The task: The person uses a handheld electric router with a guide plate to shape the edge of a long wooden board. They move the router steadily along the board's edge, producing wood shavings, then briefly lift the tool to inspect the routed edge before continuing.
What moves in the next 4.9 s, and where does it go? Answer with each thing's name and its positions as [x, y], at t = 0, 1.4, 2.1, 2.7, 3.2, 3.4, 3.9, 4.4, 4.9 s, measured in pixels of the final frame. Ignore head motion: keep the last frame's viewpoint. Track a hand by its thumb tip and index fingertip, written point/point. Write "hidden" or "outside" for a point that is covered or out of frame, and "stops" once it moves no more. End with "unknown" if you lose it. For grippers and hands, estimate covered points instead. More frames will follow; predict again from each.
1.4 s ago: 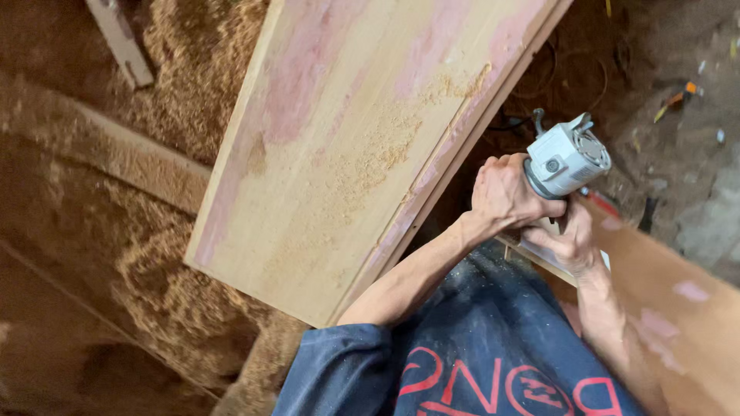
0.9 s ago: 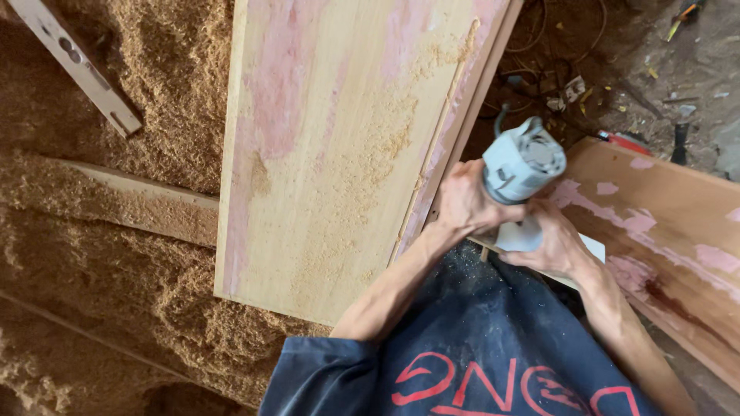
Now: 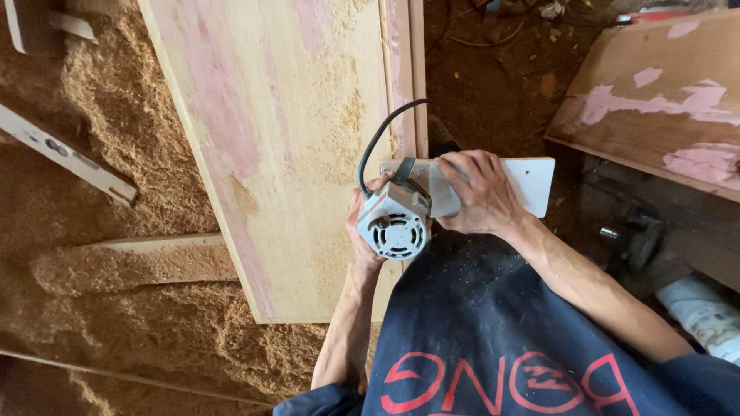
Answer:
electric router with guide plate: [402, 217] [408, 215] [412, 202] [405, 171] [401, 168] [397, 163] [399, 163] [400, 157] [402, 153]
left hand: [407, 210]/[389, 178] [409, 204]/[392, 177] [423, 208]/[403, 176] [426, 196]/[392, 149] [427, 185]/[395, 146] [425, 180]/[399, 149] [431, 180]/[394, 140] [431, 178]/[400, 141] [434, 172]/[415, 147]
right hand: [442, 215]/[440, 161] [443, 213]/[438, 161] [445, 214]/[438, 156] [442, 195]/[433, 137] [437, 194]/[430, 131] [436, 190]/[427, 127] [424, 191]/[435, 120] [426, 194]/[438, 124] [421, 193]/[434, 119]

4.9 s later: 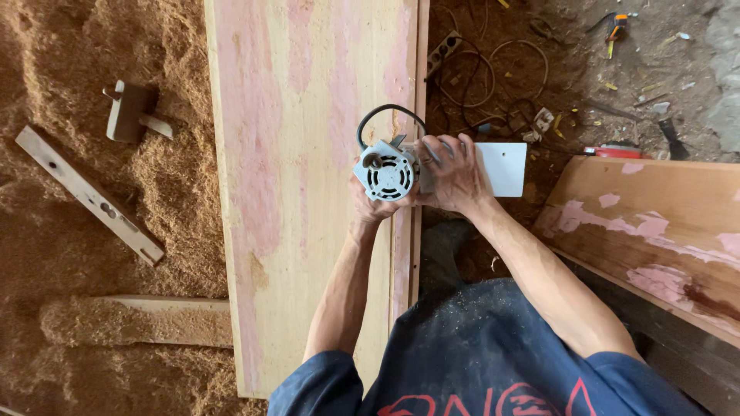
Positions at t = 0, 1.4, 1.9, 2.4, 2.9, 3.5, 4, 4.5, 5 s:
electric router with guide plate: [391, 171] [389, 146] [389, 142] [386, 140] [384, 139] [385, 140] [388, 138] stops
left hand: [419, 187]/[402, 164] [416, 161]/[396, 133] [415, 158]/[398, 129] [413, 156]/[395, 131] [410, 153]/[394, 130] [413, 154]/[398, 123] [414, 155]/[392, 125] [409, 155]/[390, 123] [408, 154]/[386, 123]
right hand: [409, 209]/[421, 142] [408, 188]/[414, 124] [406, 186]/[416, 119] [406, 186]/[412, 116] [405, 184]/[410, 121] [402, 185]/[412, 121] [401, 179]/[411, 118] stops

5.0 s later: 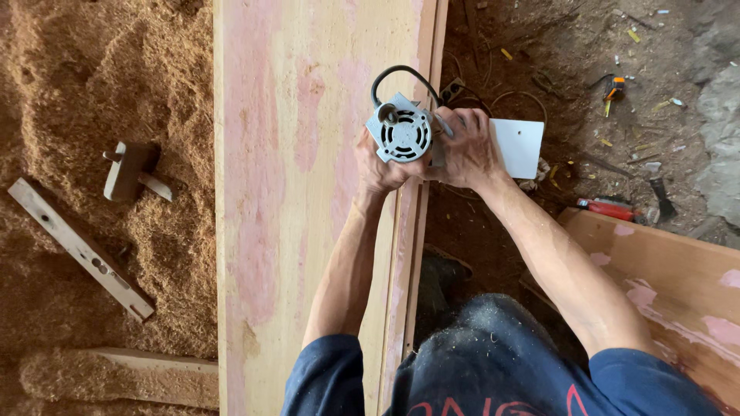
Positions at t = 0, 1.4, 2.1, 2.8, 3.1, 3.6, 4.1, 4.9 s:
electric router with guide plate: [406, 133] [411, 126] [403, 107] [408, 107] stops
left hand: [424, 151]/[402, 119] [431, 142]/[409, 110] [429, 128]/[411, 90] [436, 129]/[412, 95] [433, 125]/[410, 93] [432, 126]/[408, 92] [431, 121]/[407, 92] [429, 120]/[407, 90]
right hand: [413, 177]/[428, 116] [421, 164]/[435, 107] [415, 148]/[433, 87] [418, 156]/[436, 84] [420, 150]/[435, 80] [415, 147]/[435, 84] [420, 147]/[432, 82] [416, 142]/[433, 82]

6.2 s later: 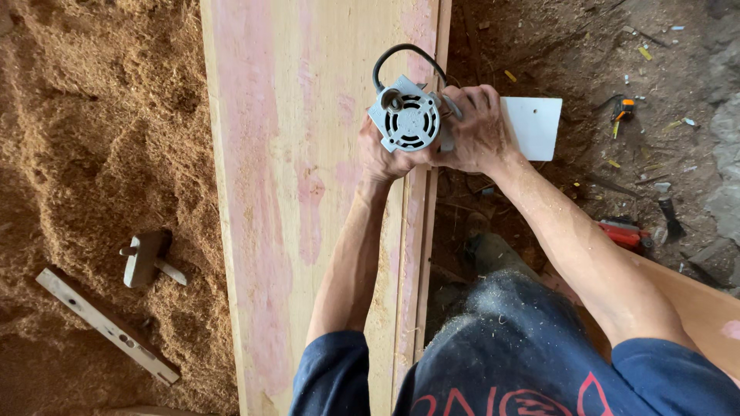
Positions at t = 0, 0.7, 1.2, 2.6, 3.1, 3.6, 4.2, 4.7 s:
electric router with guide plate: [410, 119] [411, 113] [405, 106] [415, 100] [413, 96] [414, 87] [420, 76] [415, 76]
left hand: [437, 139]/[415, 108] [438, 132]/[414, 104] [433, 121]/[417, 95] [442, 124]/[413, 88] [442, 121]/[422, 82] [442, 115]/[413, 72] [436, 109]/[420, 70] [434, 110]/[413, 69]
right hand: [422, 158]/[433, 102] [422, 153]/[433, 92] [425, 155]/[433, 84] [422, 147]/[434, 83] [427, 146]/[437, 75] [429, 134]/[440, 70] [422, 126]/[437, 74] [417, 129]/[438, 68]

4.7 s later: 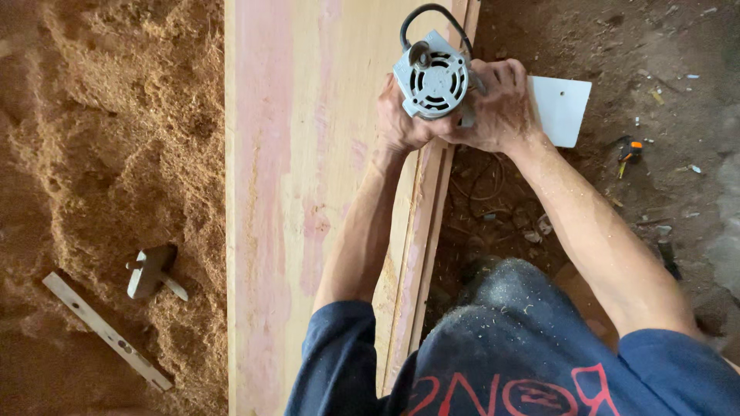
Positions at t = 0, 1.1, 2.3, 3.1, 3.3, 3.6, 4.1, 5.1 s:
electric router with guide plate: [437, 83] [425, 78] [434, 73] [438, 67] [433, 76] [437, 72] [465, 108] [464, 146]
left hand: [455, 113]/[436, 76] [453, 93]/[447, 66] [456, 100]/[439, 60] [452, 100]/[439, 56] [447, 106]/[429, 58] [449, 108]/[419, 63] [480, 140]/[441, 134] [427, 116]/[430, 118]
right hand: [437, 135]/[459, 78] [440, 134]/[457, 63] [434, 131]/[460, 60] [433, 128]/[457, 73] [429, 134]/[449, 75] [422, 146]/[441, 98] [462, 165]/[457, 135] [464, 188]/[475, 147]

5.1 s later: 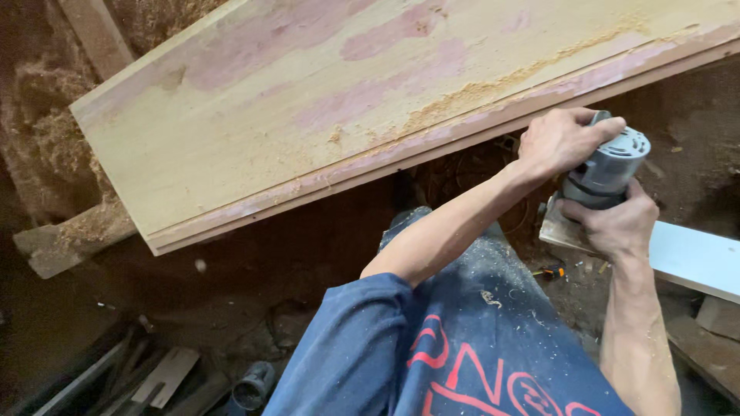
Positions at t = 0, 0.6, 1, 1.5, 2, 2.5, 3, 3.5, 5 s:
electric router with guide plate: [604, 173] [610, 173] [616, 191] [650, 205] [692, 229] outside [717, 180] [727, 126] outside
left hand: [621, 125]/[600, 122] [629, 116]/[625, 112] [644, 134]/[630, 132] [565, 98]/[574, 77] [483, 170]/[484, 148] [423, 175]/[418, 178] [465, 173]/[461, 166] [457, 178]/[452, 172] outside
right hand: [561, 203]/[601, 180] [566, 202]/[616, 182] [573, 211]/[614, 196] [603, 219]/[637, 212] [652, 229]/[671, 220] outside outside outside/[739, 98] outside

